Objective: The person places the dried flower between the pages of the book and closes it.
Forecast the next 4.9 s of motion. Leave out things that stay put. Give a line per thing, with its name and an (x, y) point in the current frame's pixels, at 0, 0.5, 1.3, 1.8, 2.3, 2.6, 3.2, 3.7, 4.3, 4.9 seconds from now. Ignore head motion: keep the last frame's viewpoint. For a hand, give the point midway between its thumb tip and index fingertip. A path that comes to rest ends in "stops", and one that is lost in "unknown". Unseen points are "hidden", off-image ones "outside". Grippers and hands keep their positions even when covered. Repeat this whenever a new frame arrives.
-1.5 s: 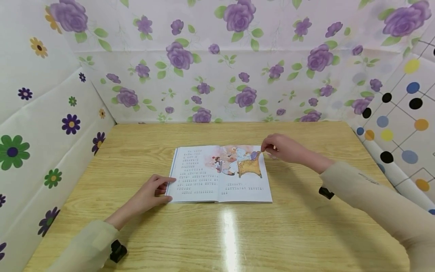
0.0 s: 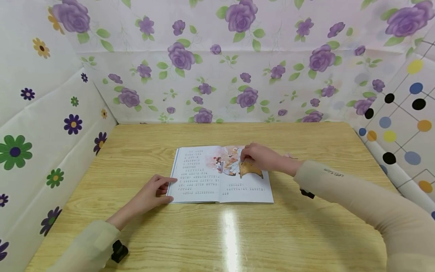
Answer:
right hand: (241, 160) (239, 164) (239, 165) (239, 165) (240, 164) (242, 165) (245, 183) (246, 192) (249, 194) (256, 190)

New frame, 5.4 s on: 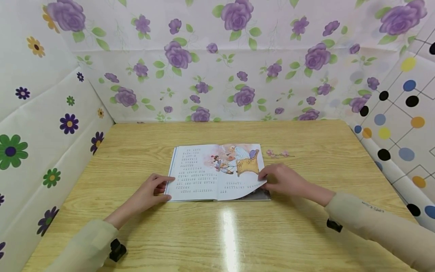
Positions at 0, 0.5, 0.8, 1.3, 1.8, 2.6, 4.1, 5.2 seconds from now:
right hand: (256, 182) (258, 171) (257, 167) (255, 154) (248, 140) (210, 128) (175, 154) (183, 160)

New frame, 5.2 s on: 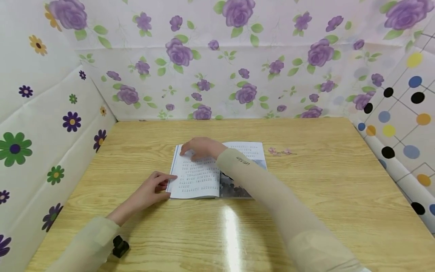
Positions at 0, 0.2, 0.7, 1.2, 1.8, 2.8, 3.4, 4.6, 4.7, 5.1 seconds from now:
right hand: (184, 158) (184, 158) (185, 158) (186, 156) (210, 135) (273, 136) (288, 145) (292, 153) stops

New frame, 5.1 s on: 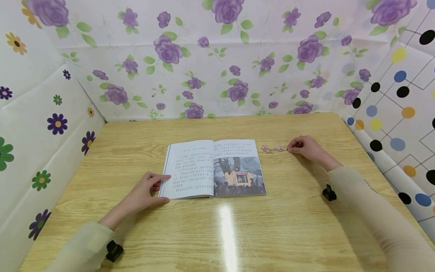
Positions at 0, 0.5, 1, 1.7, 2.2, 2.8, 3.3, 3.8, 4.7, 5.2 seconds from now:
pink dried flower sprig: (275, 149) (274, 149) (274, 149) (274, 147) (276, 142) (266, 136) (251, 139) (241, 147) (231, 158) (229, 161)
right hand: (284, 149) (284, 149) (283, 150) (284, 146) (285, 142) (275, 137) (262, 139) (252, 144) (241, 154) (239, 158)

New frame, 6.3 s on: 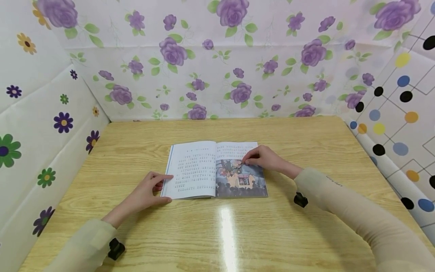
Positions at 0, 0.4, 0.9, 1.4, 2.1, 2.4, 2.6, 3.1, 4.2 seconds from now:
left hand: (171, 186) (171, 186) (171, 186) (171, 186) (171, 186) (170, 184) (171, 184) (170, 180) (173, 174)
right hand: (241, 161) (240, 161) (241, 161) (241, 162) (256, 159) (257, 166) stops

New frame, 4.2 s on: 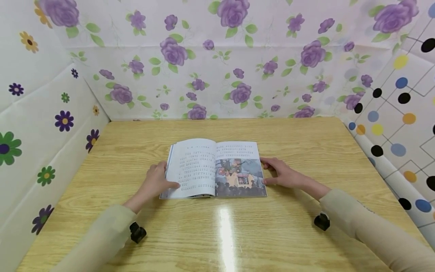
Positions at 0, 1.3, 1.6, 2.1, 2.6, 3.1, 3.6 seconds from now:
illustrated storybook: (215, 169) (215, 168) (215, 168) (214, 167) (215, 166) (217, 165) (225, 164)
left hand: (172, 173) (170, 162) (168, 158) (175, 145) (180, 140) (184, 128) (204, 125)

